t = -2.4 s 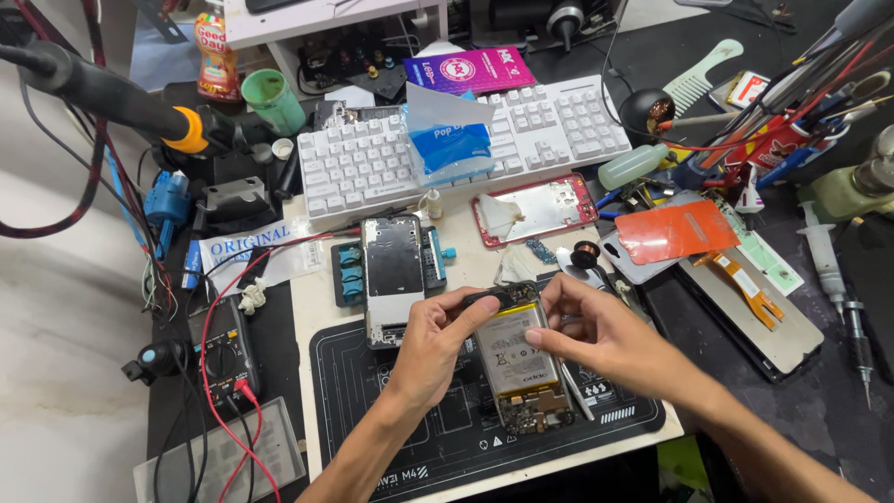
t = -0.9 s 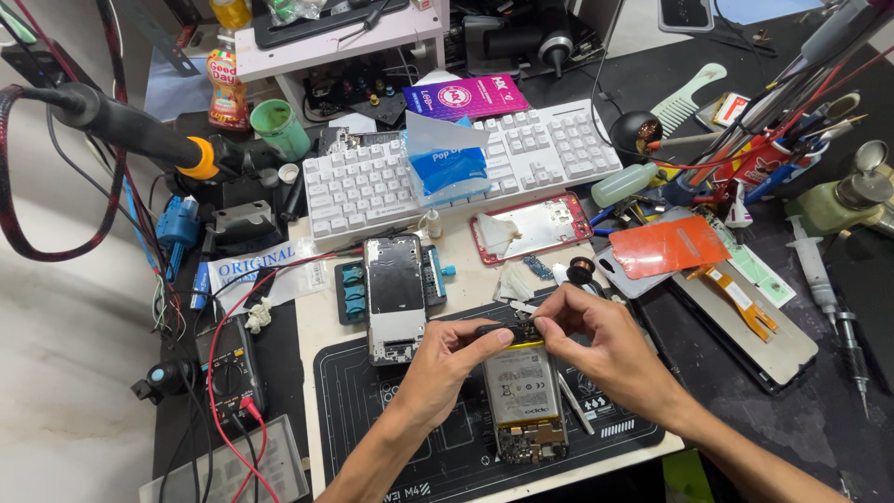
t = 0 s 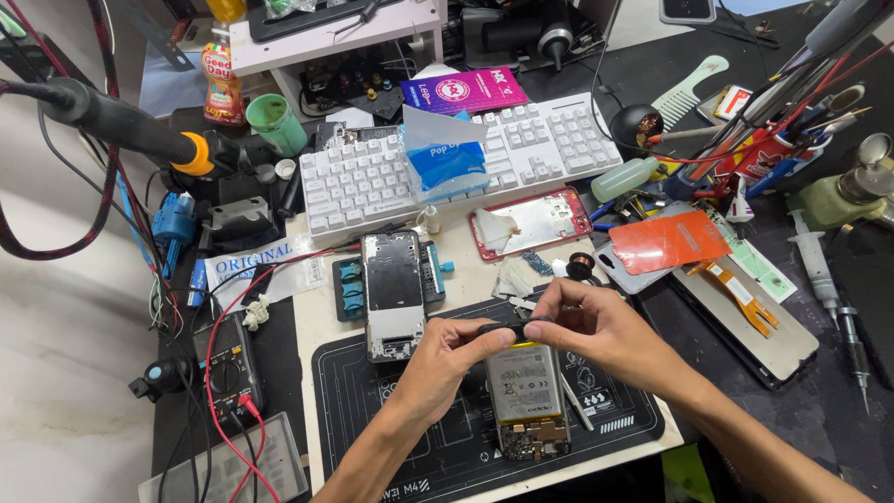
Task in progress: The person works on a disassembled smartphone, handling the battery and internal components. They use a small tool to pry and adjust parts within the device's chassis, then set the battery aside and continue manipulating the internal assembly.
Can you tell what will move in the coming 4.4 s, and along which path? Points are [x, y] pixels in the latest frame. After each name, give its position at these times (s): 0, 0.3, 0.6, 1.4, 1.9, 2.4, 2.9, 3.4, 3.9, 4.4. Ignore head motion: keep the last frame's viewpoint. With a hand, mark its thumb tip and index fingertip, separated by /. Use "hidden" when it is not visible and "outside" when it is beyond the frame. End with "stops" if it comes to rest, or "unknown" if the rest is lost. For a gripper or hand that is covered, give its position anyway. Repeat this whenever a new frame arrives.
opened smartphone chassis: [527, 390] [532, 399] [535, 402] [522, 400] [525, 401] [522, 402] [518, 403] [513, 402] [513, 394] [511, 383]
left hand: [507, 340]/[520, 341] [513, 343]/[525, 353] [508, 338]/[529, 350] [509, 339]/[520, 340] [510, 344]/[522, 343] [506, 340]/[519, 342] [508, 346]/[522, 342] [504, 341]/[515, 340] [508, 343]/[519, 340] [510, 367]/[521, 346]
right hand: [533, 333]/[539, 333] [532, 338]/[532, 339] [534, 337]/[534, 337] [542, 328]/[535, 331] [540, 333]/[536, 335] [547, 334]/[531, 330] [542, 340]/[543, 340] [550, 331]/[528, 328] [537, 334]/[532, 335] [540, 374]/[535, 345]

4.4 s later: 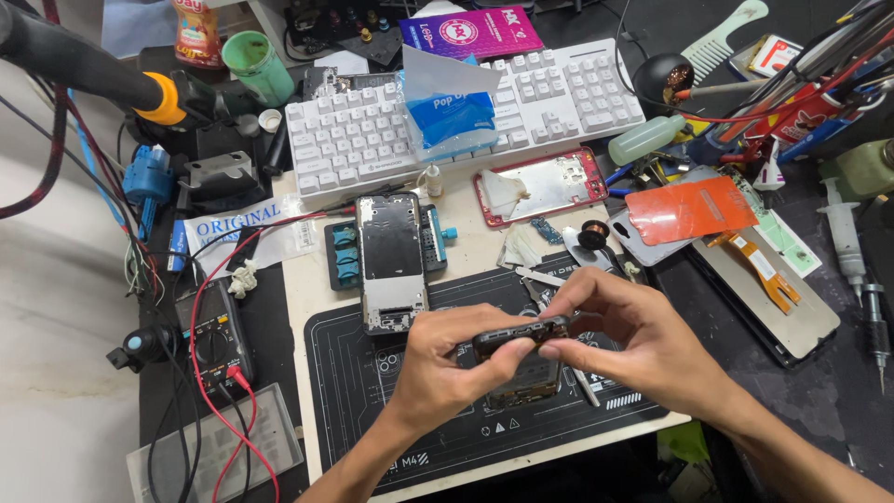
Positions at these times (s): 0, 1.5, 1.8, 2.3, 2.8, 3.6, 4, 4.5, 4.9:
opened smartphone chassis: [521, 363] [521, 362] [522, 366] [522, 366] [506, 319] [534, 328] [475, 288] [486, 316] [521, 349]
silver phone battery with yellow edges: [524, 374] [527, 377] [533, 384] [529, 379] [506, 321] [583, 359] [550, 335] [550, 385] [550, 385]
left hand: [521, 347]/[534, 324] [527, 350]/[537, 324] [525, 344]/[534, 331] [524, 343]/[532, 330] [475, 284]/[486, 275] [542, 358]/[544, 331] [457, 294]/[451, 265] [445, 280]/[455, 269] [523, 348]/[535, 317]
right hand: [553, 355]/[549, 323] [554, 350]/[558, 336] [549, 346]/[557, 331] [547, 343]/[556, 329] [497, 377]/[540, 277] [522, 356]/[578, 276] [530, 337]/[544, 287] [564, 316]/[562, 306] [550, 349]/[548, 321]

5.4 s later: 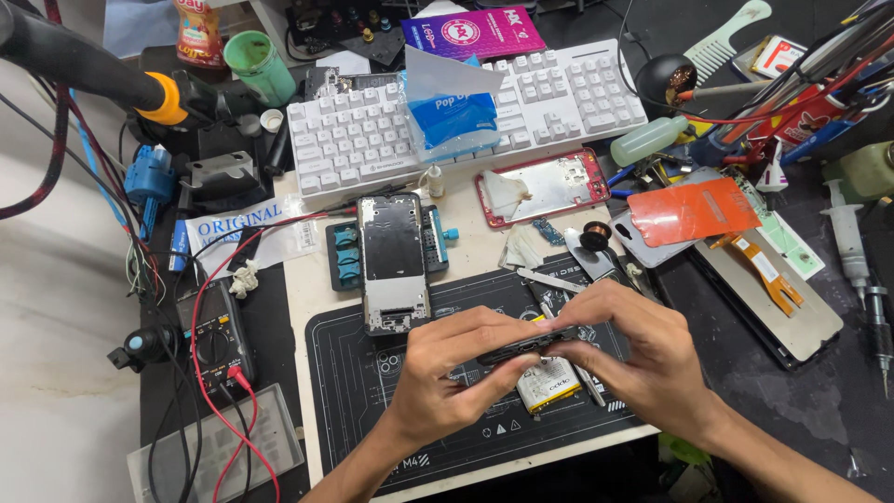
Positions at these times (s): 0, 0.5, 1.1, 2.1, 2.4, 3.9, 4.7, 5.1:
opened smartphone chassis: [528, 347] [540, 367] [544, 368] [537, 362] [534, 358] [523, 360] [532, 394] [543, 406]
left hand: [528, 363]/[536, 330] [544, 381]/[553, 345] [548, 385]/[558, 349] [538, 378]/[553, 340] [532, 377]/[549, 341] [523, 356]/[539, 321] [522, 336]/[531, 337] [528, 333]/[542, 330]
right hand: [559, 352]/[562, 325] [566, 360]/[573, 329] [573, 355]/[576, 328] [571, 375]/[566, 352] [564, 375]/[565, 353] [554, 353]/[554, 341] [552, 323]/[566, 344] [551, 322]/[582, 344]

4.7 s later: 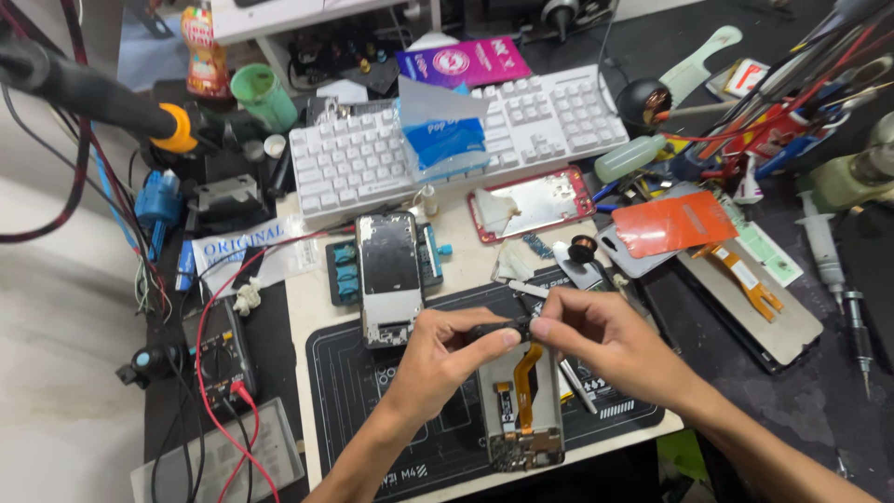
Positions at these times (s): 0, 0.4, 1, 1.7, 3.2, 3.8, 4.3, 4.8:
opened smartphone chassis: [521, 395] [531, 407] [550, 404] [472, 326] [525, 377] [518, 365] [483, 343] [488, 349]
pale green screw-holder strip: [763, 249] [763, 249] [763, 249] hidden [749, 218] [807, 254] [575, 321] [565, 335]
left hand: [509, 341]/[519, 342] [516, 338]/[529, 336] [529, 327]/[543, 332] [465, 254]/[482, 255] [531, 305]/[537, 314] [522, 299]/[530, 309] [476, 270]/[487, 269] [483, 280]/[494, 285]
right hand: [538, 328]/[552, 348] [537, 327]/[567, 348] [561, 319]/[575, 341] [724, 218]/[717, 201] [754, 238]/[772, 228] [828, 292]/[848, 268] [597, 353]/[583, 306] [577, 362]/[580, 333]

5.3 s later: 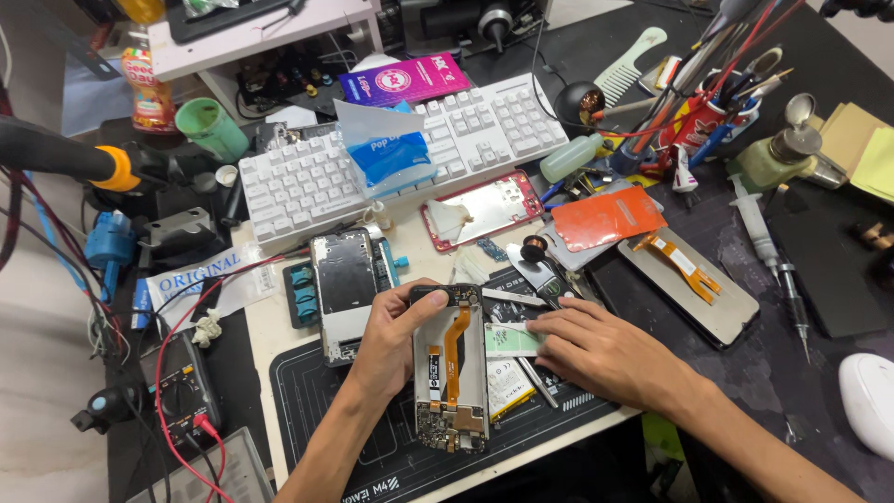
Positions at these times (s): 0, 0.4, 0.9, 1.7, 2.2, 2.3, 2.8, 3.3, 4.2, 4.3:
opened smartphone chassis: [450, 367] [454, 371] [453, 368] [514, 417] [424, 332] [415, 339] [428, 355] [440, 371] [458, 388] [459, 387]
precision screwdriver: [795, 305] [795, 305] [795, 305] [786, 273] [624, 262] [569, 279] [527, 301] [528, 296] [548, 277] [549, 280]
left hand: [440, 299]/[455, 302] [446, 302]/[456, 306] [449, 301]/[459, 306] [518, 355]/[528, 361] [409, 271]/[414, 238] [412, 274]/[403, 231] [420, 289]/[441, 295] [440, 303]/[468, 306] [490, 332]/[495, 328] [489, 332]/[495, 328]
right hand: [540, 365]/[547, 346] [547, 360]/[539, 345] [592, 297]/[597, 282] [772, 296]/[807, 270] [615, 301]/[616, 270] [562, 309]/[559, 280] [518, 329]/[518, 304] [522, 320]/[519, 291] [543, 294]/[545, 267] [541, 302]/[543, 271]

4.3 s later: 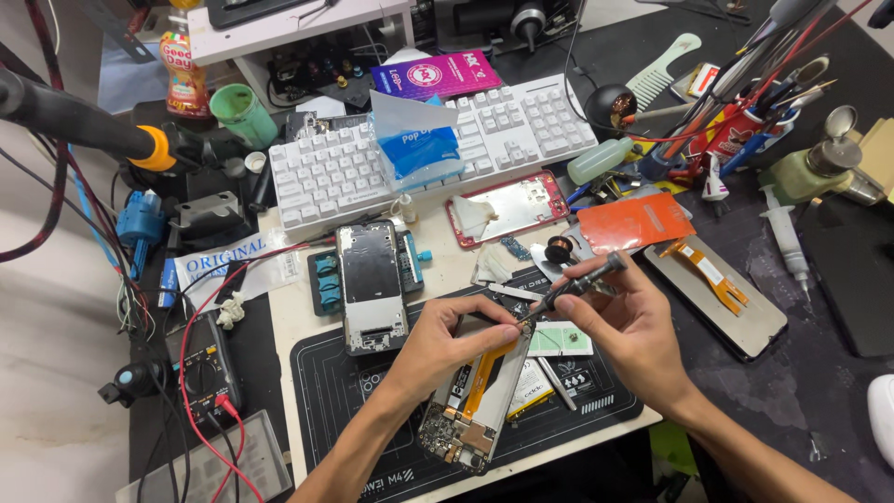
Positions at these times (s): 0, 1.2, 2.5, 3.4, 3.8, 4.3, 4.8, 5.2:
opened smartphone chassis: [476, 388] [474, 396] [470, 397] [467, 412] [470, 412] [473, 405] [474, 400] [478, 391]
precision screwdriver: [576, 285] [572, 305] [578, 299] [510, 319] [507, 315] [514, 324] [519, 322] [509, 306]
left hand: [510, 335]/[515, 331] [496, 325]/[523, 316] [466, 325]/[497, 327] [488, 325]/[503, 335] [475, 326]/[499, 333] [483, 326]/[511, 329] [482, 318]/[510, 322] [478, 314]/[505, 315]
right hand: [564, 307]/[568, 276] [561, 340]/[557, 295] [562, 327]/[610, 266] [511, 349]/[527, 306] [512, 344]/[529, 306] [497, 341]/[519, 309] [497, 337]/[520, 309] [512, 332]/[525, 309]

